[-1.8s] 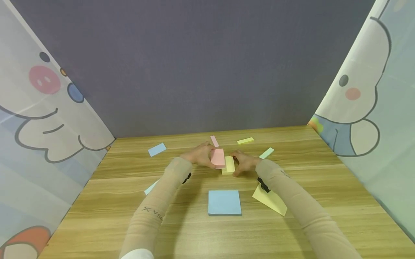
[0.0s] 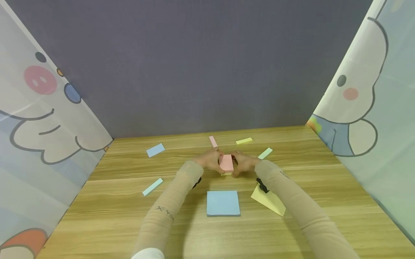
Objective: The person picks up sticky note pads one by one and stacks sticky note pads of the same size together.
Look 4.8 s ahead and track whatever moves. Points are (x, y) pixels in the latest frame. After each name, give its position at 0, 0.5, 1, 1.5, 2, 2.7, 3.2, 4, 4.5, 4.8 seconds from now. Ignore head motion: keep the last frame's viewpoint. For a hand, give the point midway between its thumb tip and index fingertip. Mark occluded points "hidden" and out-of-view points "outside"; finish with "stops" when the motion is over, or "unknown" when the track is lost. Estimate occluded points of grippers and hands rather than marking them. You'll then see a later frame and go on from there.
left hand: (225, 168) (225, 169) (225, 169) (225, 168) (225, 169) (224, 168) (218, 167) (178, 140) (156, 138) (148, 140)

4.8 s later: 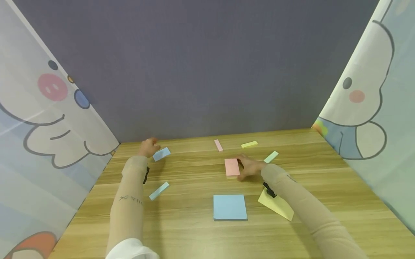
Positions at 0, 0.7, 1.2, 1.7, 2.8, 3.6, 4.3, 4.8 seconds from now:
small blue sticky note pad: (161, 154) (162, 153) (163, 154) (166, 152) (192, 159) stops
left hand: (155, 144) (155, 159) (156, 157) (159, 157) (187, 161) (189, 165) (188, 163) (191, 166)

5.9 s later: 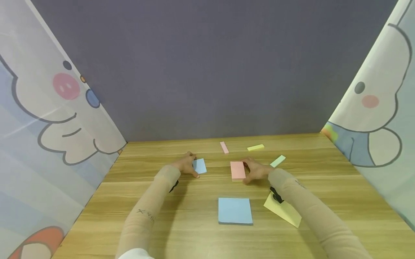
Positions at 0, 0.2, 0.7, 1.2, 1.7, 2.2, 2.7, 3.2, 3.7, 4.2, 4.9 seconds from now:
left hand: (197, 169) (196, 171) (197, 172) stops

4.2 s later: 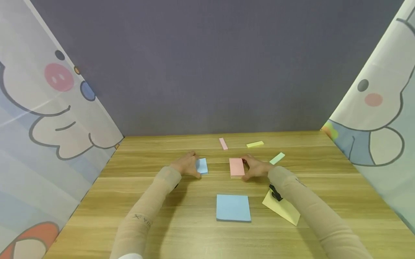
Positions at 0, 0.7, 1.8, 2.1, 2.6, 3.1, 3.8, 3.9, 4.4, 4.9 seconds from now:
left hand: (199, 170) (197, 170) (201, 164) (202, 169) (202, 169) (200, 166) (199, 163) (199, 163) (201, 162) (204, 162)

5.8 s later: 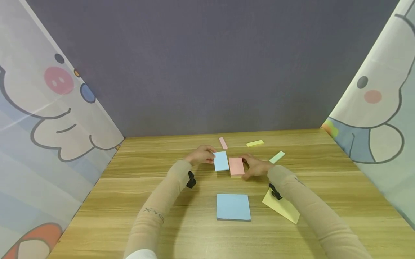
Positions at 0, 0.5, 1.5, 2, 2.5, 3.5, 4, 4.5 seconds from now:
small blue sticky note pad: (221, 161) (229, 162) (235, 164) stops
left hand: (216, 156) (225, 157) (231, 159) (232, 160) (233, 161) (234, 168) stops

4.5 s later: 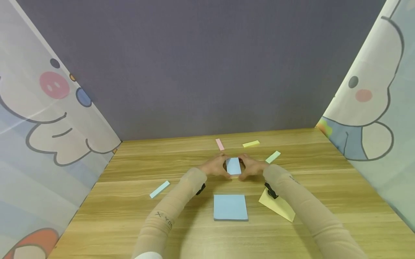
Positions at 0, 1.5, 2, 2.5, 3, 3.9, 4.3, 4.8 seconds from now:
large blue sticky note pad: (230, 207) (230, 207) (231, 207) (228, 205) (222, 200) (216, 193) stops
left hand: (232, 169) (214, 182) (219, 213) (218, 211) (212, 206) (206, 198) stops
right hand: (238, 171) (243, 186) (242, 212) (239, 210) (232, 205) (226, 197) stops

